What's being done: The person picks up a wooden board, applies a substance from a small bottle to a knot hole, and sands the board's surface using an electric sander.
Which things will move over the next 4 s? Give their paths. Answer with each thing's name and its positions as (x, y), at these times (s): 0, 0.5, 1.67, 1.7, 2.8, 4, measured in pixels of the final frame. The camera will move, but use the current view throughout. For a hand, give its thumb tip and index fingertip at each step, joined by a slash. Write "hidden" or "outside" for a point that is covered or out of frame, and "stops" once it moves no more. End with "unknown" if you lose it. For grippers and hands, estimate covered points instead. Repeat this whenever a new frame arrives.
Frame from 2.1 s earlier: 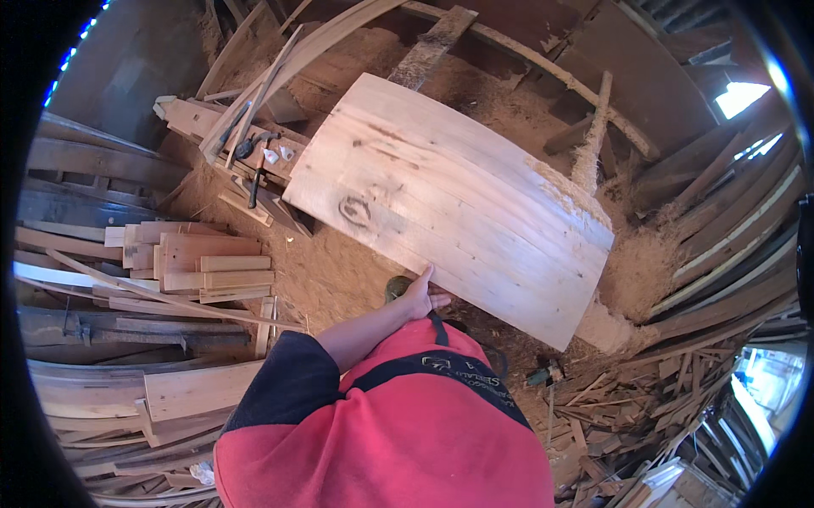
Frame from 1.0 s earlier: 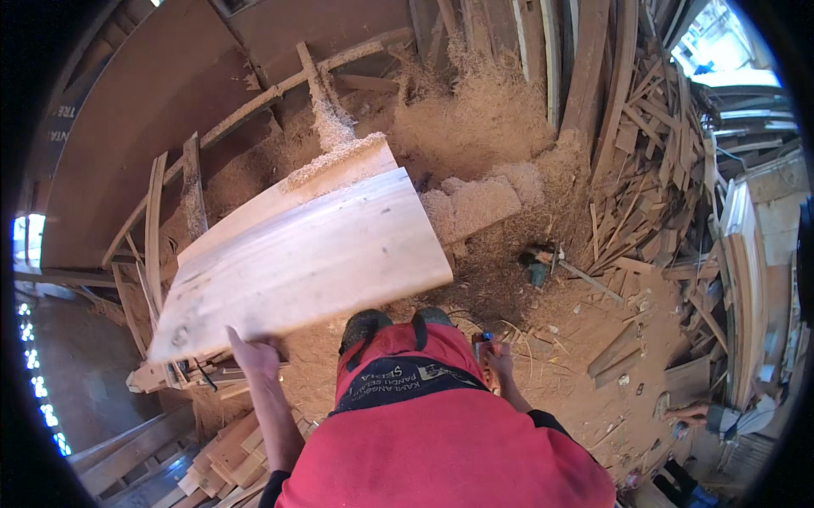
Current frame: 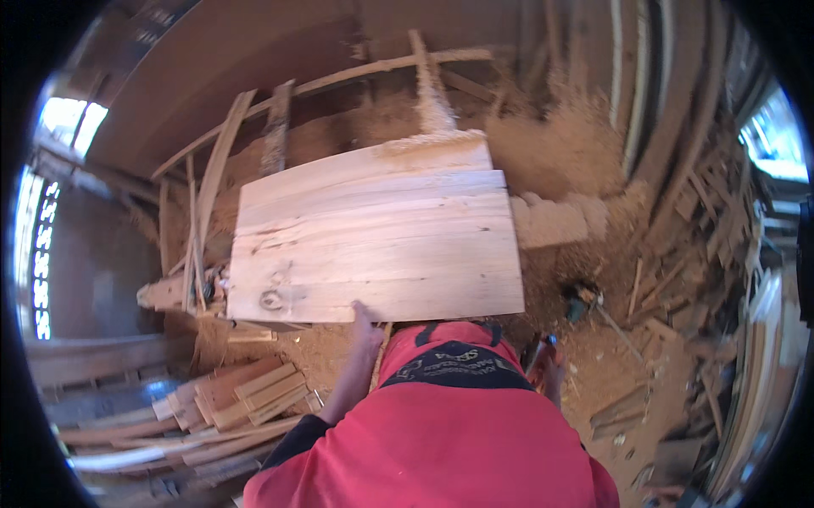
wide pale wooden board with a knot: (378, 254) (354, 242) (346, 230) (346, 230) (374, 223) (375, 220)
orange electric planer: (541, 362) hidden (483, 268) (482, 267) (505, 270) (498, 245)
left hand: (350, 302)/(365, 299) (356, 275)/(361, 280) (509, 295)/(534, 284) (503, 292)/(529, 282) (386, 271)/(357, 225) (387, 273)/(359, 225)
right hand: (540, 357)/(548, 355) (538, 319)/(540, 317) (518, 288)/(516, 271) (512, 285)/(509, 266) (506, 298)/(514, 288) (503, 273)/(509, 265)

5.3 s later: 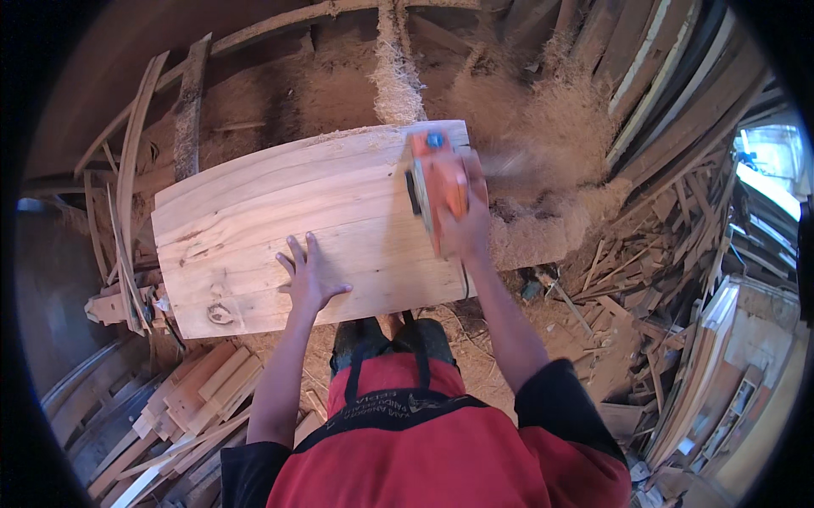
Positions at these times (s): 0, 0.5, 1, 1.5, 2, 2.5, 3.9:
orange electric planer: (441, 182) (450, 281) (421, 186) (435, 295) (390, 183) (415, 291) (378, 269)
right hand: (443, 206)/(450, 192) (448, 319)/(455, 304) (419, 209)/(426, 193) (432, 337)/(440, 322) (389, 203)/(398, 185) (416, 330)/(421, 316) (379, 306)/(386, 294)

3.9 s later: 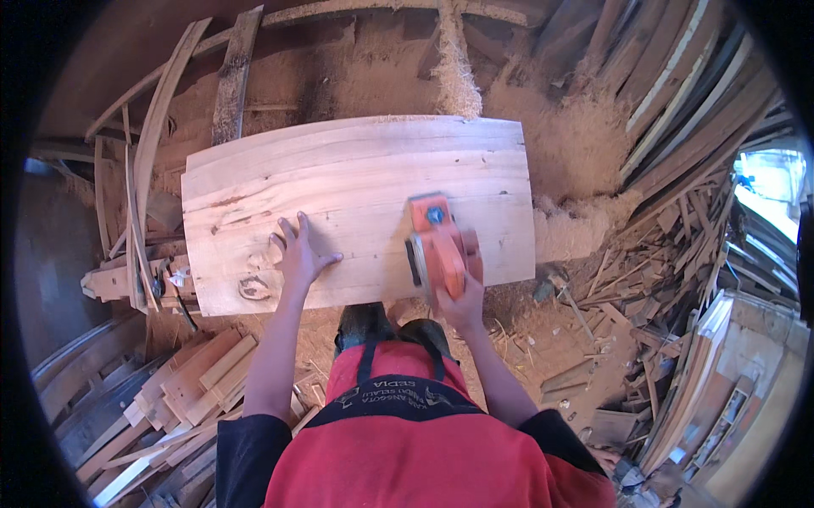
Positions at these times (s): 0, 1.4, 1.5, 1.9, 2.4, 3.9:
wide pale wooden board with a knot: (359, 212) (324, 252) (324, 252) (349, 217) (346, 215) (329, 218)
orange electric planer: (441, 249) (437, 307) (440, 295) (445, 315) (400, 191) (388, 247)
left hand: (339, 260)/(300, 213) (386, 273)/(382, 243) (324, 236)/(305, 210) (297, 293)/(254, 254) (300, 300)/(257, 258) (300, 293)/(265, 250)
right hand: (441, 284)/(446, 274) (442, 347)/(449, 336) (443, 338)/(453, 326) (450, 348)/(456, 333) (399, 207)/(406, 191) (391, 276)/(396, 262)

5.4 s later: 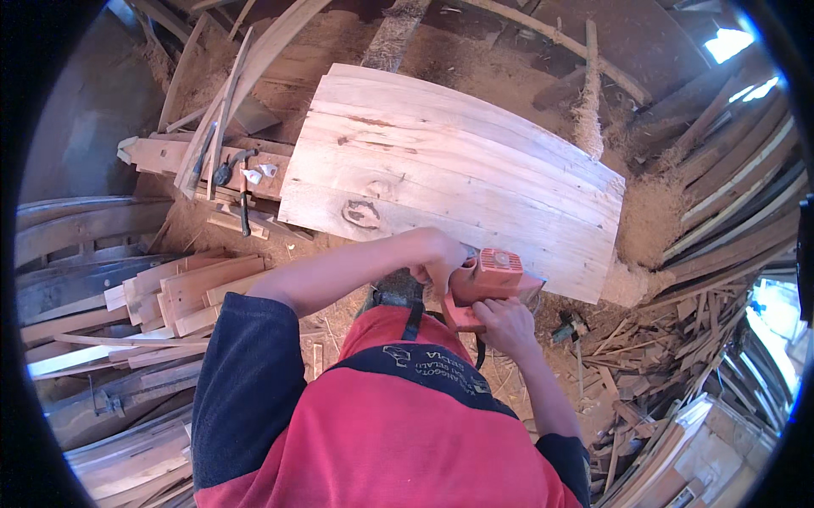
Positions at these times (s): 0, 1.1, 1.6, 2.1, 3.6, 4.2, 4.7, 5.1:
wide pale wooden board with a knot: (452, 178) (484, 187) (481, 187) (478, 187) (474, 183) (479, 182) (482, 185) (484, 188)
orange electric planer: (487, 287) (509, 302) (518, 195) (514, 205) (482, 201) (487, 240) (495, 144) (515, 225)
left hand: (442, 296)/(434, 280) (358, 201)/(323, 170) unknown
right hand: (481, 325)/(483, 314) (504, 336)/(510, 329) (515, 216)/(521, 207) (510, 227)/(519, 213) (472, 225)/(481, 214) (479, 271)/(488, 260) (497, 158)/(505, 147) (505, 250)/(513, 240)

